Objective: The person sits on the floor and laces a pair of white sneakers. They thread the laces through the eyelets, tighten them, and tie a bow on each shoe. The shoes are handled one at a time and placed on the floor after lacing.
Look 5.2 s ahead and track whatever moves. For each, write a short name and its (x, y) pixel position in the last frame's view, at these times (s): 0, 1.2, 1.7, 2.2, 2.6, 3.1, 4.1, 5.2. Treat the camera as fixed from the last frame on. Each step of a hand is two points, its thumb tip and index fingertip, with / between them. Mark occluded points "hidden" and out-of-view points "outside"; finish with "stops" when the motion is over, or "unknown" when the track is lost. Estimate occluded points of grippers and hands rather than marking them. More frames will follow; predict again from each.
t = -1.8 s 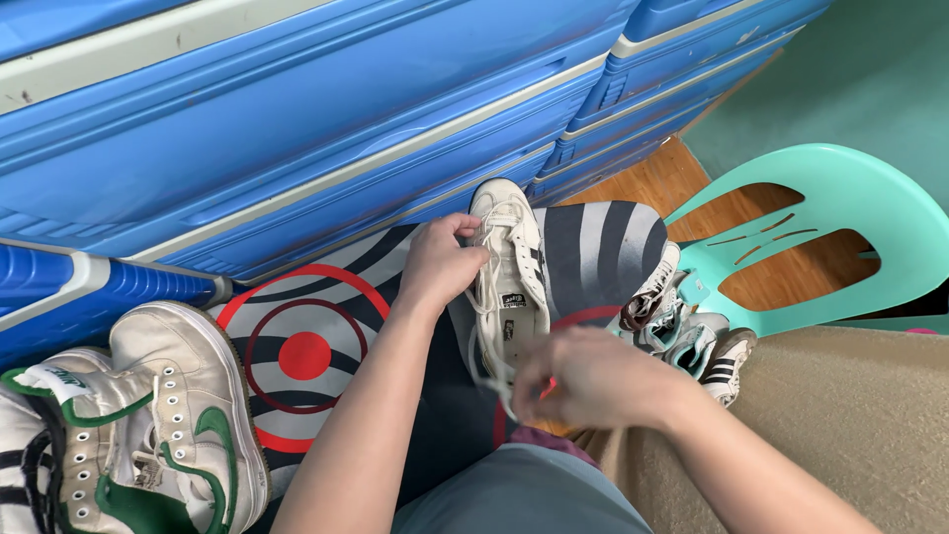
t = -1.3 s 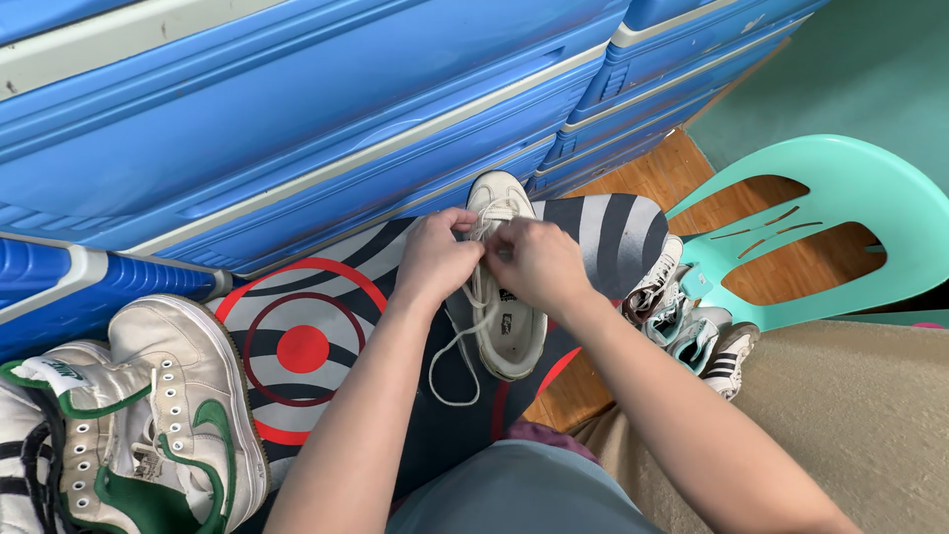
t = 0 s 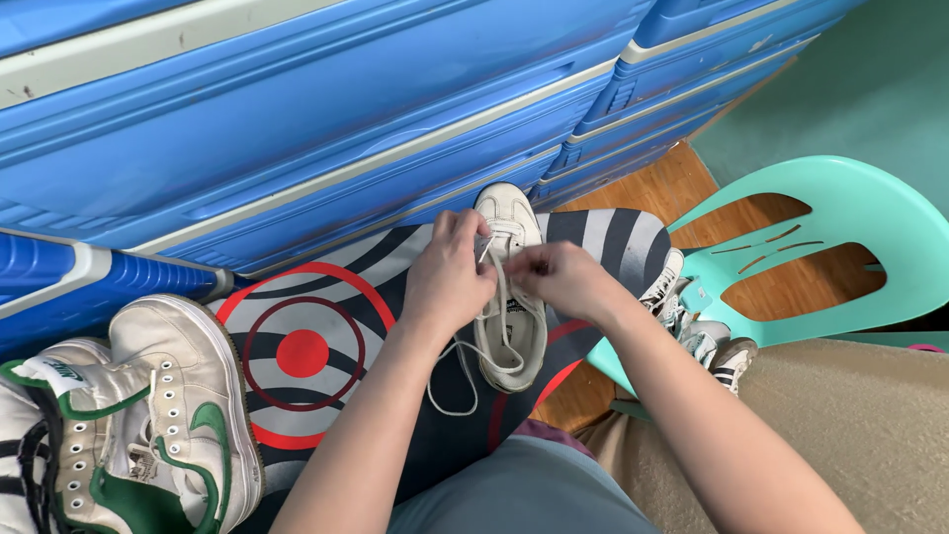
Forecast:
white sneaker with black stripes: (509, 289) (515, 291) (513, 287) (522, 283) (558, 292) (558, 292) (558, 292) (549, 275)
white shoelace: (497, 304) (492, 310) (497, 284) (607, 195) (648, 226) (633, 229) (542, 249) (538, 234)
left hand: (486, 270)/(479, 237) (493, 282)/(497, 269) (479, 284)/(487, 278) (491, 279)/(483, 260) (612, 243)/(619, 233) (693, 77)/(706, 113) (450, 326)/(451, 286) (520, 267)/(520, 248)
right hand: (510, 275)/(507, 269) (519, 281)/(511, 282) (547, 234)/(526, 243) outside (787, 136)/(749, 140) (633, 296)/(614, 318) (610, 202)/(609, 204) (547, 232)/(552, 226)

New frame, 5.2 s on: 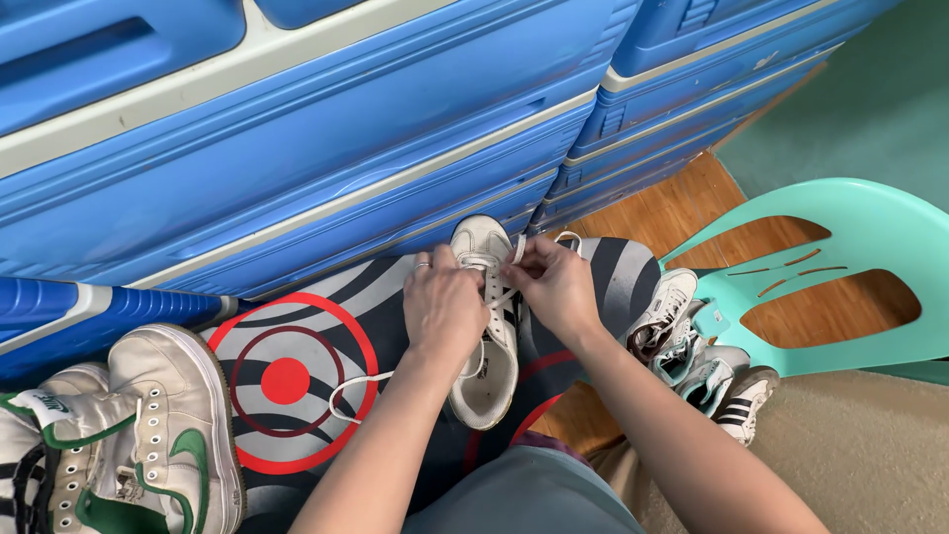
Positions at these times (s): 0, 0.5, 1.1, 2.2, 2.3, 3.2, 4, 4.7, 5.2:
white sneaker with black stripes: (489, 322) (485, 324) (476, 334) (471, 333) (475, 332) (464, 336) (463, 335) (464, 336) (483, 341)
white shoelace: (497, 271) (489, 274) (487, 297) (485, 288) (489, 286) (468, 298) (444, 299) (422, 313) (480, 301)
left hand: (478, 304)/(479, 284) (485, 288)/(484, 273) (465, 298)/(461, 292) (463, 289)/(465, 282) (462, 287)/(462, 285) (436, 299)/(432, 288) (411, 280)/(408, 299) (345, 310)/(337, 265) (456, 306)/(467, 293)
right hand: (504, 269)/(510, 263) (503, 275)/(503, 260) (508, 275)/(505, 211) (493, 233)/(497, 236) (494, 232)/(499, 236) (500, 254)/(512, 262) (504, 254)/(515, 269) stops

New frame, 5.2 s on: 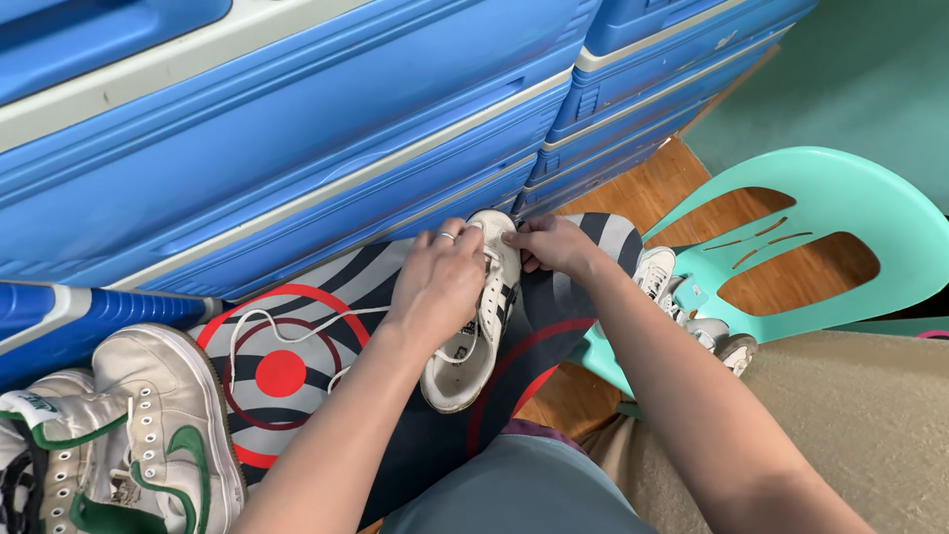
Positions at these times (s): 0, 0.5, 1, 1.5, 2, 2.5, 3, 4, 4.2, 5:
white sneaker with black stripes: (486, 311) (471, 306) (466, 304) (476, 312) (480, 309) (478, 309) (476, 310) (476, 308) (472, 304) (461, 312)
white shoelace: (482, 271) (448, 285) (458, 273) (486, 258) (475, 247) (481, 245) (492, 257) (486, 246) (486, 250) (407, 311)
left hand: (459, 278)/(469, 264) (394, 293)/(401, 264) (436, 250)/(437, 243) (470, 265)/(475, 266) (476, 280)/(478, 266) (466, 281)/(480, 277) (487, 275)/(488, 265) (466, 301)/(475, 288) (458, 307)/(458, 310) (279, 279)/(272, 257)
right hand: (504, 233)/(516, 246) (507, 235)/(516, 246) (511, 253)/(502, 240) (500, 265)/(494, 252) (507, 254)/(500, 249) (506, 257)/(501, 260) (511, 245)/(515, 230) (512, 242)/(514, 238) (513, 241)/(515, 237) (511, 248)/(515, 231)

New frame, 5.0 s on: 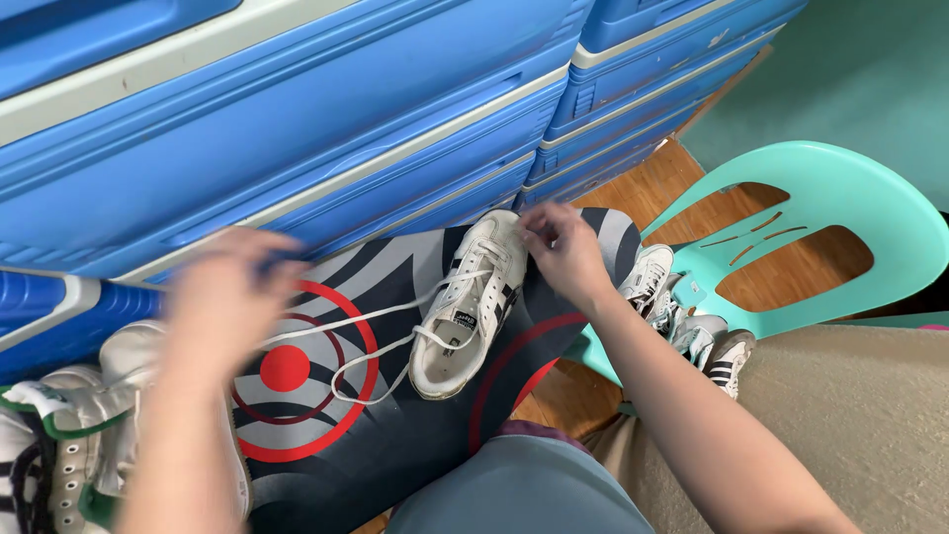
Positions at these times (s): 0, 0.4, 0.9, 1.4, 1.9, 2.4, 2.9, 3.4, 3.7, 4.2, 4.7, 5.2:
white sneaker with black stripes: (469, 304) (485, 301) (487, 292) (488, 298) (488, 299) (488, 304) (483, 305) (490, 311) stops
white shoelace: (415, 304) (476, 269) (466, 257) (478, 260) (480, 264) (477, 286) (474, 302) (485, 273) (480, 271) (476, 283) (497, 300) (500, 295)
left hand: (291, 273)/(284, 253) (474, 277)/(467, 256) (461, 275)/(471, 241) (470, 285)/(476, 261) (475, 289)/(468, 261) (471, 297)/(460, 309) (479, 287)/(468, 239) (471, 287)/(469, 246) (469, 286)/(467, 249) (456, 290)/(463, 249) (466, 291)/(486, 259) (470, 310)/(491, 281)
right hand: (516, 241)/(519, 224) (496, 254)/(491, 246) (536, 238)/(528, 223) (526, 229)/(531, 211) (521, 226)/(529, 213) (521, 225)/(538, 213) (490, 303)/(499, 269) (488, 298)/(503, 289) (491, 281)/(496, 278) (480, 302)/(486, 298) (525, 286)/(522, 276) (510, 271)/(512, 267)

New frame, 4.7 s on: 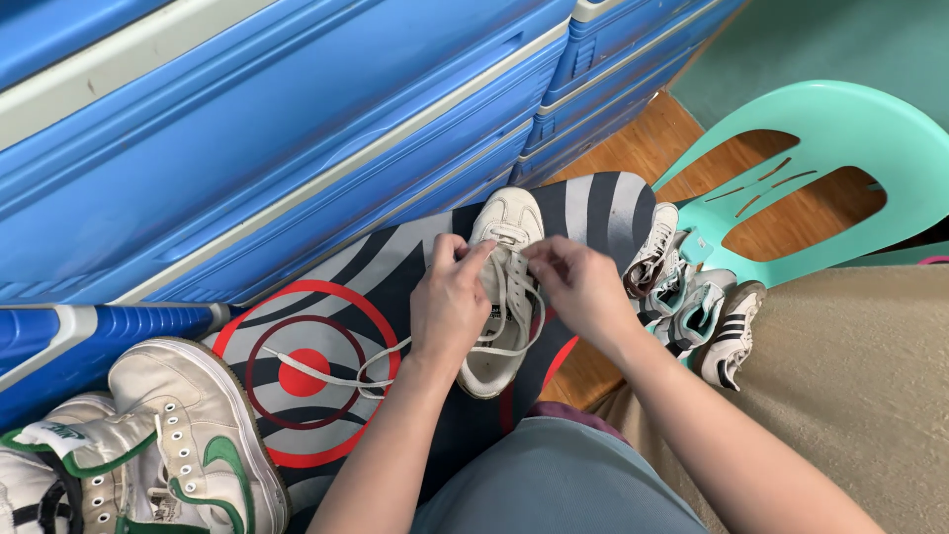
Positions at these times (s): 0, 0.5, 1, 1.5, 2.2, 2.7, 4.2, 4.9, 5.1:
white shoelace: (507, 285) (509, 279) (501, 289) (499, 283) (474, 289) (412, 206) (550, 183) (668, 124) (640, 123)
left hand: (473, 278)/(491, 242) (479, 299)/(498, 265) (500, 239)/(495, 234) (479, 275)/(481, 258) (474, 233)/(483, 235) (319, 212)/(311, 191) (623, 98)/(622, 117) (628, 176)/(615, 178) (544, 176)/(539, 180)
right hand: (535, 266)/(530, 256) (517, 252)/(518, 248) (512, 236)/(523, 233) (521, 294)/(527, 293) (549, 194)/(529, 190) (483, 221)/(475, 227) (543, 237)/(525, 203) outside (877, 3)/outside

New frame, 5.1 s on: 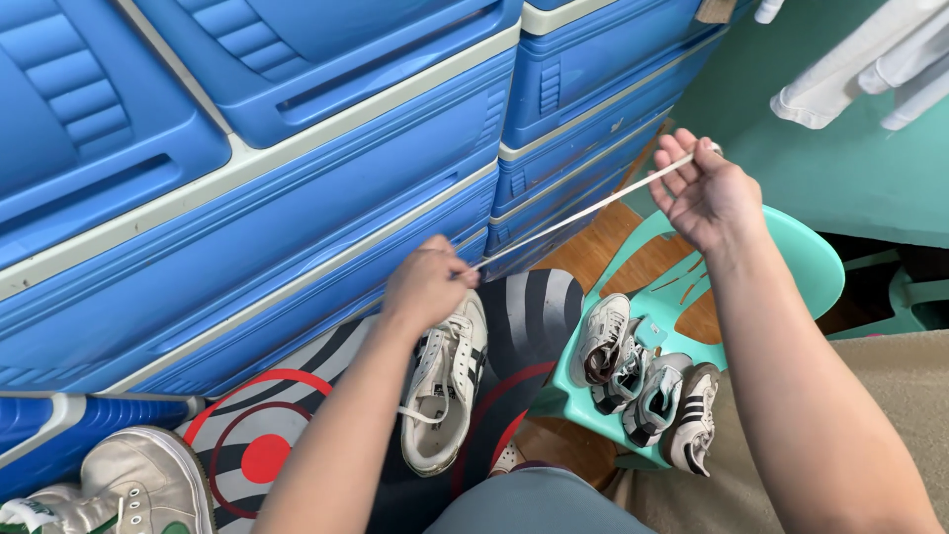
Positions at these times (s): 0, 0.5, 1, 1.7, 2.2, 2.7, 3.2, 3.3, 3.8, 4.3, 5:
white sneaker with black stripes: (445, 381) (445, 381) (460, 371) (449, 377) (447, 381) (420, 370) (417, 379) (418, 377) (415, 373) (407, 382) (420, 381)
white shoelace: (549, 230) (573, 224) (477, 326) (443, 338) (435, 341) (354, 350) (409, 346) (403, 338) (350, 356) (411, 346) (420, 344)
left hand: (476, 276)/(474, 278) (478, 264)/(485, 257) (456, 336)/(446, 315) (429, 337)/(433, 331) (425, 336)/(425, 342) (113, 466)/(94, 467) (399, 340)/(398, 338) (381, 336)/(381, 336) (253, 405)/(254, 396) (395, 343)/(409, 340) (405, 340)/(405, 339)
right hand: (707, 138)/(678, 131) (853, 99)/(829, 72) (581, 284)/(548, 261) (446, 342)/(466, 344) (445, 340)/(447, 326) (435, 295)/(427, 279) (432, 297)/(425, 280) (432, 299)/(424, 281) (433, 292)/(426, 281) (427, 353)/(426, 344) (426, 345)/(430, 338)

